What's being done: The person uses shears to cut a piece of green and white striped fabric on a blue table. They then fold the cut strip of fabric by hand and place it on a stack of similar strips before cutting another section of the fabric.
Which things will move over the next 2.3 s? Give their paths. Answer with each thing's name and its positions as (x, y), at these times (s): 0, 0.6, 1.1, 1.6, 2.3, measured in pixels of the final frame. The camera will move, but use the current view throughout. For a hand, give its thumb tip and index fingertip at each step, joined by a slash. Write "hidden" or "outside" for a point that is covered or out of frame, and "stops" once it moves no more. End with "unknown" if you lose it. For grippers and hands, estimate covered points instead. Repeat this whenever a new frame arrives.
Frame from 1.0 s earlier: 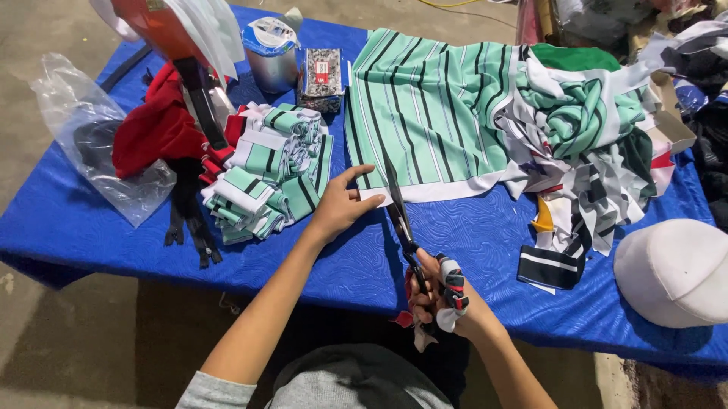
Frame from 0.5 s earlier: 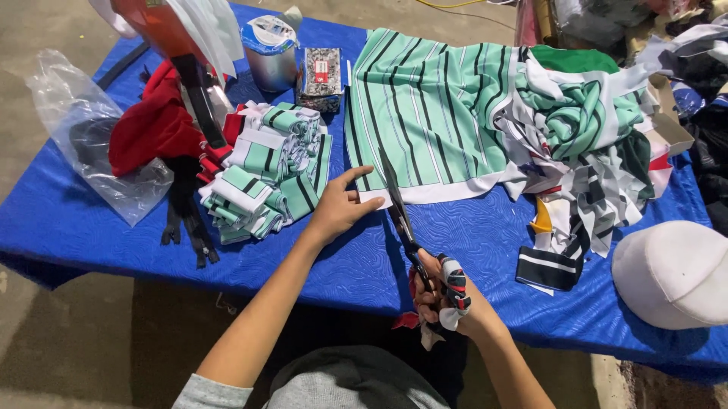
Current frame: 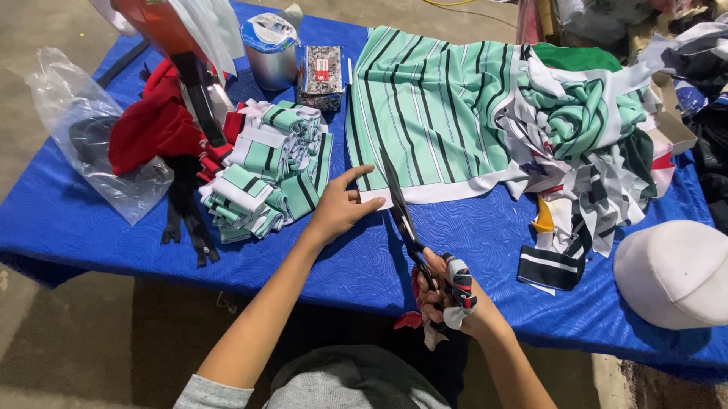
right hand: (439, 286)/(426, 250) (432, 265)/(419, 263) (429, 276)/(416, 249) (433, 257)/(411, 261) (432, 238)/(410, 278)

